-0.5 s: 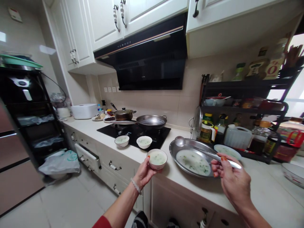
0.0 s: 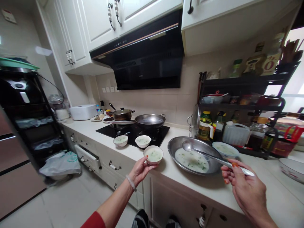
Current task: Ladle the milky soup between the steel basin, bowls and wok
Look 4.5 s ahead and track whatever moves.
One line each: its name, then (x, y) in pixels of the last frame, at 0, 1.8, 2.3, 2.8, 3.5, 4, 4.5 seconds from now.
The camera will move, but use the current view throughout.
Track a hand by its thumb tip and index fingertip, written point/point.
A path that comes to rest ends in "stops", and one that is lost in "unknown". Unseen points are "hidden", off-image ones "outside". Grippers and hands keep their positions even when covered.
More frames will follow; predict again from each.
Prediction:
small white soup bowl: (153, 155) (167, 136) (171, 136) stops
long steel ladle: hidden hidden hidden (228, 171) (213, 176) (213, 172) (210, 171)
left hand: (148, 156)/(151, 154) (164, 137)/(166, 137) (168, 134)/(171, 136) (159, 141)/(161, 144) (175, 165)/(174, 171) (173, 165)/(171, 170) (172, 166)/(170, 169)

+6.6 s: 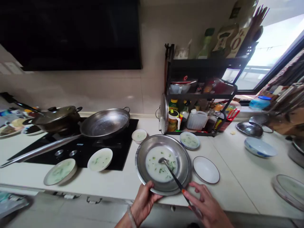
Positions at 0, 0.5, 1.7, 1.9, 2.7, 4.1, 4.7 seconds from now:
long steel ladle: (175, 178) (184, 180) (184, 169) (172, 171) (193, 194) (226, 189) (243, 183)
steel soup basin: (163, 164) (164, 168) (163, 168) (164, 168) (164, 170) (168, 169) (167, 167)
left hand: (156, 184)/(155, 174) (155, 193)/(152, 187) (150, 189)/(148, 183) (150, 189)/(148, 183) (150, 192)/(147, 186) (155, 191)/(151, 187) (153, 189)/(152, 183)
right hand: (194, 206)/(184, 195) (198, 202)/(187, 194) (194, 181)/(183, 176) (184, 187)/(173, 183) (213, 210)/(201, 205) (246, 189)/(232, 187) (270, 190)/(257, 188)

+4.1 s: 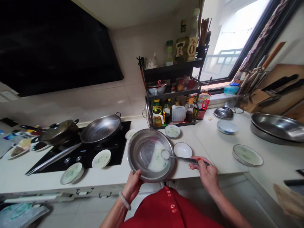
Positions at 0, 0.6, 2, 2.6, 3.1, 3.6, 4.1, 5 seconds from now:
long steel ladle: (184, 159) (194, 154) (180, 163) (182, 160) (181, 160) (194, 155) (197, 160) (177, 161)
right hand: (198, 157)/(194, 159) (212, 154)/(208, 155) (193, 163)/(188, 163) (195, 160)/(191, 160) (195, 160)/(191, 160) (210, 154)/(208, 156) (208, 171)/(203, 167) (189, 161)/(184, 161)

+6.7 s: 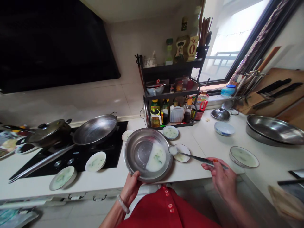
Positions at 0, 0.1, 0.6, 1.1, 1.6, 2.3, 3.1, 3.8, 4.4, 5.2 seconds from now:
long steel ladle: (196, 158) (200, 159) (198, 164) (179, 165) (181, 164) (185, 162) (197, 163) (188, 163) (182, 163) (196, 159)
right hand: (212, 158)/(209, 159) (217, 160)/(213, 160) (211, 176)/(205, 171) (192, 171)/(186, 168) (195, 164)/(191, 164) (200, 160)/(197, 161) (213, 172)/(206, 168) (204, 167)/(199, 165) (196, 163)/(192, 163) (213, 159)/(211, 161)

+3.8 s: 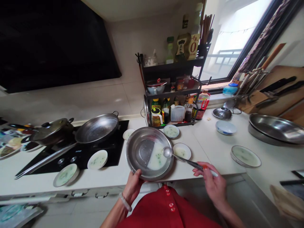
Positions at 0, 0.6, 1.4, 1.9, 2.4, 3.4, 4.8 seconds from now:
long steel ladle: (188, 162) (182, 162) (197, 158) (198, 162) (180, 158) (188, 157) (176, 159)
right hand: (205, 166)/(199, 164) (197, 161)/(193, 162) (214, 158)/(212, 160) (209, 176)/(202, 171) (191, 167)/(185, 164) (204, 157)/(202, 158) (188, 164)/(184, 162)

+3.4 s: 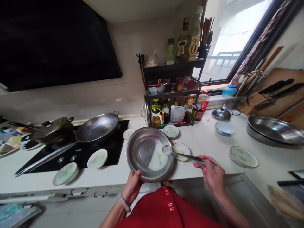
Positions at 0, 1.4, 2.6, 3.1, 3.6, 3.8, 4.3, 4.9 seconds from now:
long steel ladle: (187, 156) (176, 158) (190, 156) (197, 161) (182, 155) (175, 154) (179, 156) (198, 156)
right hand: (203, 156)/(200, 157) (187, 163)/(183, 161) (205, 156)/(203, 157) (209, 173)/(202, 168) (196, 163)/(190, 160) (186, 161)/(181, 158) (193, 154)/(190, 155) (213, 157)/(210, 157)

